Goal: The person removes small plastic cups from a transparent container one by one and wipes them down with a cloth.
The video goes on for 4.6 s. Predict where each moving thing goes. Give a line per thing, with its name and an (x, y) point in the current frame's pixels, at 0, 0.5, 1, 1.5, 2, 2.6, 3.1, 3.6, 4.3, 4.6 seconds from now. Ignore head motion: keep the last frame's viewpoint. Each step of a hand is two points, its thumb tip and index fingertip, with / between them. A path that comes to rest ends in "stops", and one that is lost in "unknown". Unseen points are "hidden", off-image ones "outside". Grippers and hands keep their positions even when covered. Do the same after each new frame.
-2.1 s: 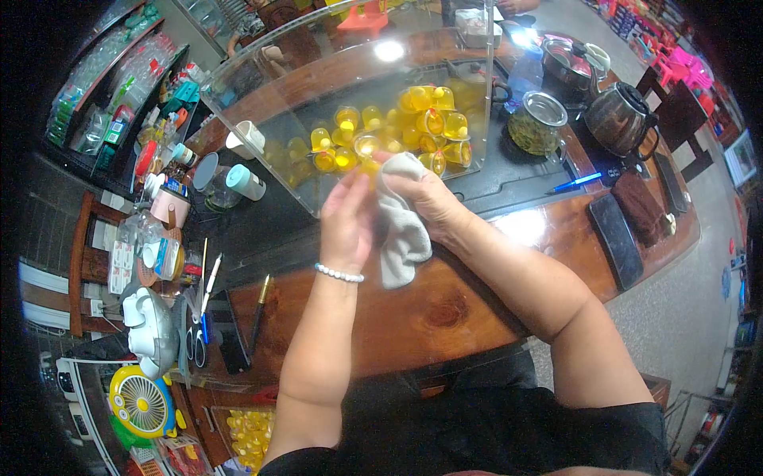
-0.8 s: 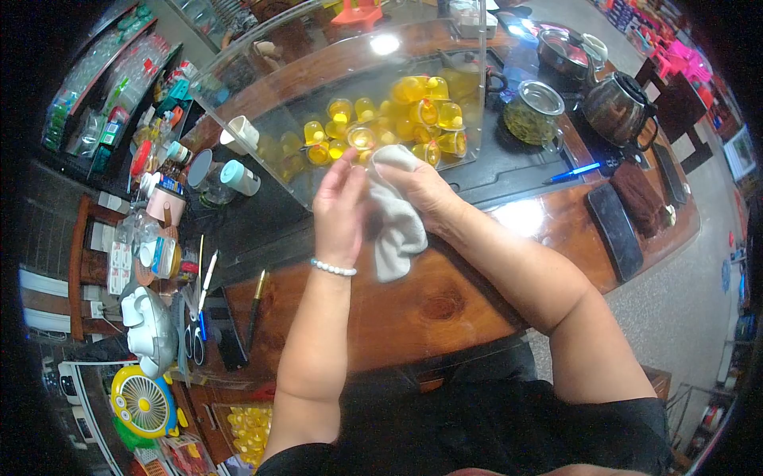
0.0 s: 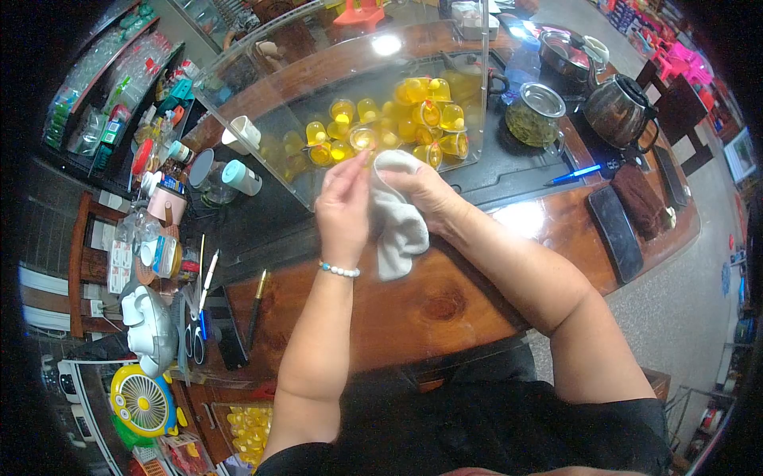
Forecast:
light grey cloth: (399, 219) (401, 220) (396, 228) (397, 228) (397, 227) (398, 235) (400, 245) (397, 228) (395, 223) (392, 224)
small yellow plastic cup: (365, 164) (364, 177) (270, 283) hidden hidden hidden hidden hidden hidden hidden
small yellow plastic cup: hidden hidden hidden hidden (374, 161) (374, 161) (375, 163) (355, 179) stops
left hand: (364, 172)/(364, 156) (340, 170)/(351, 154) (248, 259)/(263, 246) (229, 454)/(229, 456) (234, 438)/(229, 441) (305, 258)/(299, 239) (371, 166)/(360, 160) (338, 180)/(347, 162) (348, 179)/(357, 161) (355, 178)/(363, 162)
right hand: (381, 171)/(374, 161) (381, 169)/(370, 166) (375, 183)/(366, 181) (372, 185)/(365, 182) (372, 184)/(366, 180) (372, 203)/(362, 200) (376, 228)/(359, 219) (369, 182)/(370, 161) (379, 168)/(368, 166) (372, 179)/(363, 165)

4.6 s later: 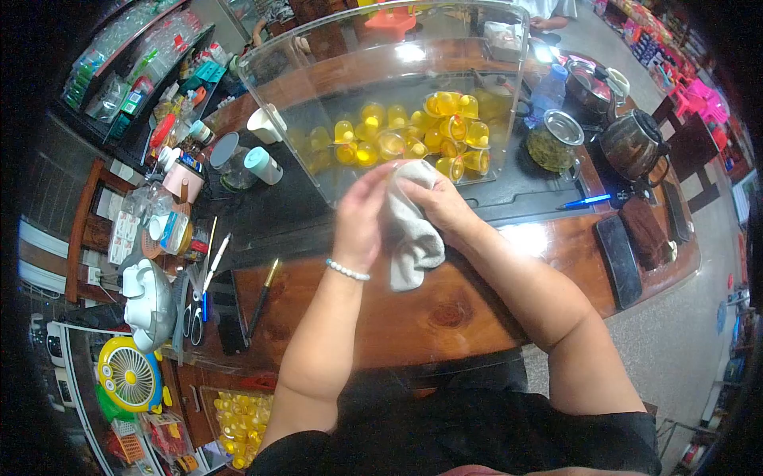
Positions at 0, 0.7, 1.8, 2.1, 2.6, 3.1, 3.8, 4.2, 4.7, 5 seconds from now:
small yellow plastic cup: (388, 180) (381, 186) (392, 176) (388, 176) hidden hidden (406, 181) (386, 173) (397, 177) (405, 186)
left hand: (383, 180)/(392, 166) (370, 177)/(379, 161) (378, 182)/(378, 158) (381, 183)/(379, 160) (386, 195)/(393, 172) (392, 192)/(390, 184) (403, 195)/(402, 191) (371, 179)/(365, 175) (380, 181)/(378, 178) (387, 186)/(385, 182)
right hand: (399, 183)/(390, 169) (395, 189)/(385, 170) (413, 172)/(400, 164) (410, 174)/(399, 164) (406, 174)/(399, 174) (409, 172)/(403, 172) (414, 173)/(399, 175) (406, 178)/(393, 178) (403, 180)/(393, 177) (417, 161)/(395, 168)

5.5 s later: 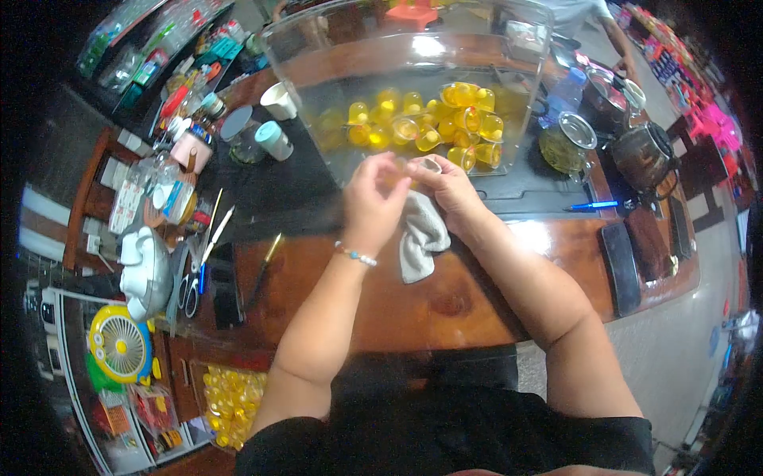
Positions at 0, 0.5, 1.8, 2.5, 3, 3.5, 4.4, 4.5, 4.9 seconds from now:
small yellow plastic cup: (391, 177) (276, 274) hidden hidden hidden hidden hidden hidden hidden
small yellow plastic cup: (405, 130) (405, 130) (405, 130) (406, 129) (401, 149) (393, 178) (397, 171) (396, 168) (394, 164)
left hand: (402, 177)/(392, 169) (298, 256)/(286, 255) (194, 374)/(184, 368) (408, 131)/(389, 140) (392, 159)/(398, 170) (376, 156)/(394, 167) (369, 152)/(398, 150) (378, 150)/(408, 149) (375, 147)/(404, 146)
right hand: (413, 164)/(408, 166) (405, 172)/(403, 174) (408, 172)/(404, 173) (413, 166)/(407, 158) (414, 169)/(412, 153) (404, 167)/(398, 160) (398, 177)/(401, 160) (404, 174)/(404, 162) (414, 159)/(402, 156)

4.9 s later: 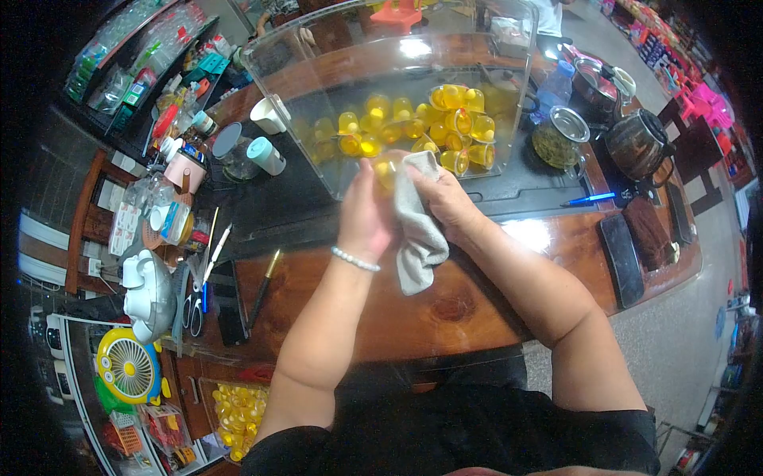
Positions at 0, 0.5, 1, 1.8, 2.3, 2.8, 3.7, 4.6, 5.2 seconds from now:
light grey cloth: (417, 226) (418, 226) (419, 224) (421, 222) (424, 226) (421, 234) (412, 248) stops
small yellow plastic cup: (386, 174) (392, 167) (397, 161) (407, 166) (414, 170) (414, 173) hidden hidden hidden
left hand: (366, 158)/(395, 155) (395, 172)/(395, 169) (386, 166)/(384, 156) (394, 175)/(396, 160) (394, 171)/(398, 157) (401, 176)/(404, 163) (195, 373)/(191, 379) (228, 402)/(227, 402) (357, 181)/(355, 167)
right hand: (406, 168)/(394, 164) (423, 155)/(398, 158) (412, 164)/(399, 157) (412, 163)/(407, 164) (418, 163)/(408, 164) (413, 163)/(401, 166) (389, 212)/(383, 205) (388, 214)/(383, 206) (393, 200)/(385, 201)

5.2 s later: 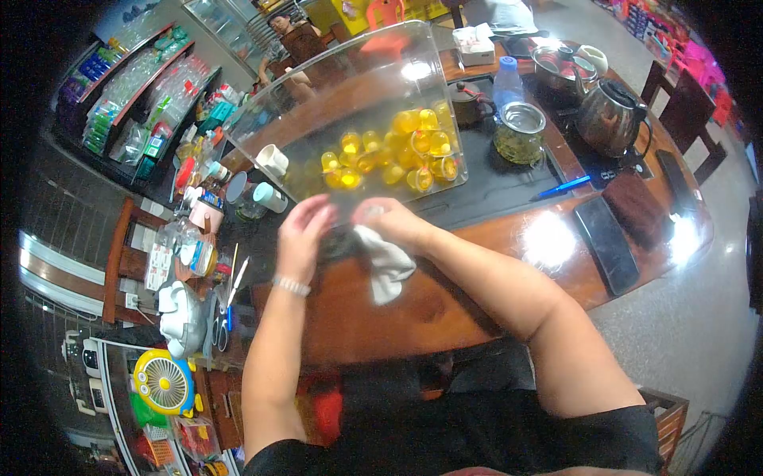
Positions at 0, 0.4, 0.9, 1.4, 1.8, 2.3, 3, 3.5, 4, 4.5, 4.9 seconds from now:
light grey cloth: (385, 262) (391, 267) (376, 247) (370, 248) (374, 243) (369, 243) (378, 243) stops
small yellow plastic cup: (393, 174) (393, 174) (321, 209) (336, 211) (349, 213) (351, 213) (353, 212) (351, 202) stops
left hand: (326, 211)/(325, 200) (397, 181)/(387, 163) (310, 210)/(328, 203) (338, 200)/(358, 197) (331, 203)/(352, 199) (339, 203)/(359, 194) (333, 201)/(359, 197) (357, 205)/(349, 194) (364, 209)/(351, 205) (363, 205)/(356, 192) (359, 204)/(354, 190)
right hand: (359, 222)/(352, 224) (351, 208)/(353, 232) (364, 215)/(356, 197) (353, 215)/(355, 204) (355, 211)/(355, 197) (356, 201)/(348, 203) (367, 195)/(357, 196) (370, 192)/(361, 189) (369, 188)/(354, 196) (367, 191)/(364, 190) (362, 199)/(361, 194)

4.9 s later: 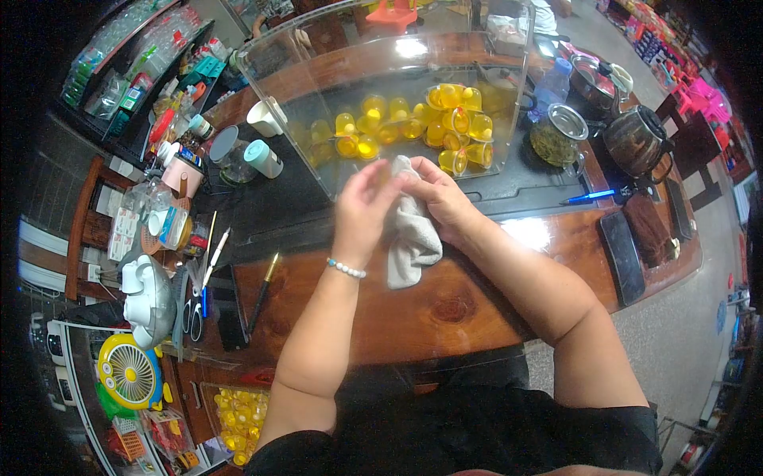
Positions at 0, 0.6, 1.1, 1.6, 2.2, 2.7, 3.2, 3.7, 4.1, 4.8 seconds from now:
light grey cloth: (411, 228) (416, 227) (412, 230) (415, 230) (415, 231) (426, 229) (421, 243) (414, 248) stops
small yellow plastic cup: (391, 177) (398, 182) hidden hidden (396, 188) (412, 186) (394, 177) (347, 201) (231, 378) hidden
left hand: (395, 180)/(385, 162) (408, 197)/(401, 158) (402, 188)/(395, 166) (402, 199)/(406, 177) (411, 203)/(401, 170) (418, 205)/(403, 169) (404, 192)/(381, 166) (327, 187)/(354, 168) (244, 371)/(228, 360) (213, 400)/(211, 401)
right hand: (402, 175)/(398, 168) (413, 164)/(400, 167) (410, 170)/(404, 170) (413, 160)/(397, 172) (412, 164)/(398, 170) (421, 161)/(405, 170) (398, 177)/(383, 173) (385, 199)/(375, 197) (384, 200)/(383, 203) (384, 199)/(385, 203)

